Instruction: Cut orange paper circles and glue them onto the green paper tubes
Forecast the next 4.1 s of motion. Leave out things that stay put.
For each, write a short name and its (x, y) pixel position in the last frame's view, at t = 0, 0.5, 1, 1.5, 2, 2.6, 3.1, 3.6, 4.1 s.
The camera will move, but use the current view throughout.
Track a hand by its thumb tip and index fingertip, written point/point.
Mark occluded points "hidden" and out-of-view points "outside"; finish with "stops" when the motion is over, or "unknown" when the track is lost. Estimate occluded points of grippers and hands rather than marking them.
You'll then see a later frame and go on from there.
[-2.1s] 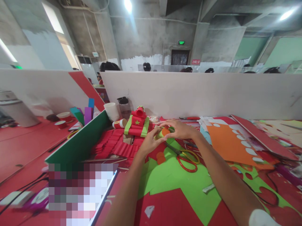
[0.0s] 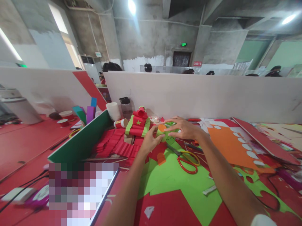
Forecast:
bundle of green paper tubes: (167, 131) (166, 131) (166, 132) (170, 131) (169, 130) (168, 130) (170, 132) (169, 136) (170, 136)
blue hot glue gun: hidden hidden hidden (197, 140) (197, 140) (197, 140) (210, 123) (192, 134) (190, 139)
left hand: (165, 135)/(164, 128) (164, 135)/(163, 128) (165, 135)/(164, 129) (167, 138)/(164, 130) (165, 137)/(162, 130) (164, 137)/(161, 135) (166, 137)/(163, 134) (168, 140)/(165, 135) (169, 141)/(167, 136)
right hand: (169, 135)/(164, 133) (165, 139)/(159, 133) (165, 134)/(160, 126) (176, 131)/(169, 119) (184, 123)/(182, 118) (197, 141)/(200, 142) (207, 130)/(209, 131) (188, 138)/(188, 140) (186, 141)/(189, 144)

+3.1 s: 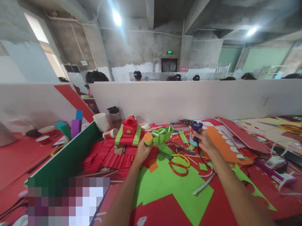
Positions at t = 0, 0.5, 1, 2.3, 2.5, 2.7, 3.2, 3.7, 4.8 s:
blue hot glue gun: (193, 126) (179, 137) (177, 142) (180, 140) (180, 140) (180, 140) (181, 138) (182, 137) (185, 138)
right hand: (192, 132)/(195, 132) (175, 142)/(176, 143) (173, 144)/(177, 147) (175, 142)/(178, 144) (174, 142)/(178, 144) (174, 142)/(178, 143) (175, 141)/(176, 142) (177, 140)/(180, 143) (180, 141)/(183, 143)

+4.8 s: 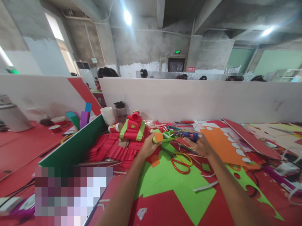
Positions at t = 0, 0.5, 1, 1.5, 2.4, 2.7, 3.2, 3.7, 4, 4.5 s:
blue hot glue gun: (189, 136) (188, 136) (188, 136) (188, 137) (183, 139) (183, 139) (189, 136) stops
right hand: (184, 138)/(187, 141) (183, 139)/(186, 141) (183, 139)/(186, 141) (182, 141)/(187, 144) (178, 143)/(183, 145) (178, 143)/(184, 145) (183, 139)/(187, 143) stops

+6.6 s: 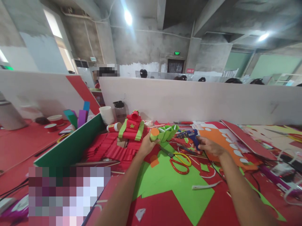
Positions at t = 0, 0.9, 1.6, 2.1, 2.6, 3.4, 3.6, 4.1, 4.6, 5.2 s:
blue hot glue gun: (191, 135) (192, 137) (190, 136) (187, 137) (187, 135) (187, 142) (187, 144) (187, 145) (186, 147) (186, 147)
right hand: (197, 146)/(191, 142) (194, 147)/(189, 143) (191, 146)/(187, 137) (188, 144)/(185, 140) (190, 142)/(188, 135) unknown

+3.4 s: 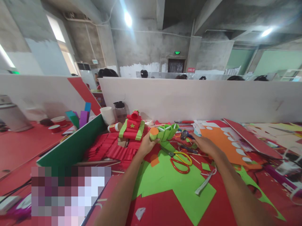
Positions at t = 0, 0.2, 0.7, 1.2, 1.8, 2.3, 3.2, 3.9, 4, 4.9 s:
blue hot glue gun: (187, 141) (187, 143) (186, 144) (183, 145) stops
orange paper circle: (154, 158) (154, 158) (154, 158) (154, 159) (155, 160) (159, 152) (163, 142) (165, 133) stops

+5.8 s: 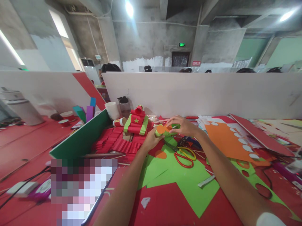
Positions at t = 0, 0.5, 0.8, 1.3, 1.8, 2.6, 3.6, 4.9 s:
orange paper circle: (168, 128) (165, 125) (165, 125) (165, 125) (164, 126) (165, 125) (165, 125) (162, 123)
right hand: (170, 132)/(165, 128) (172, 134)/(165, 129) (172, 134)/(164, 129) (171, 134)/(163, 129) (166, 135)/(160, 124) (173, 128)/(169, 125) (178, 118)/(180, 121) (190, 142)/(195, 143)

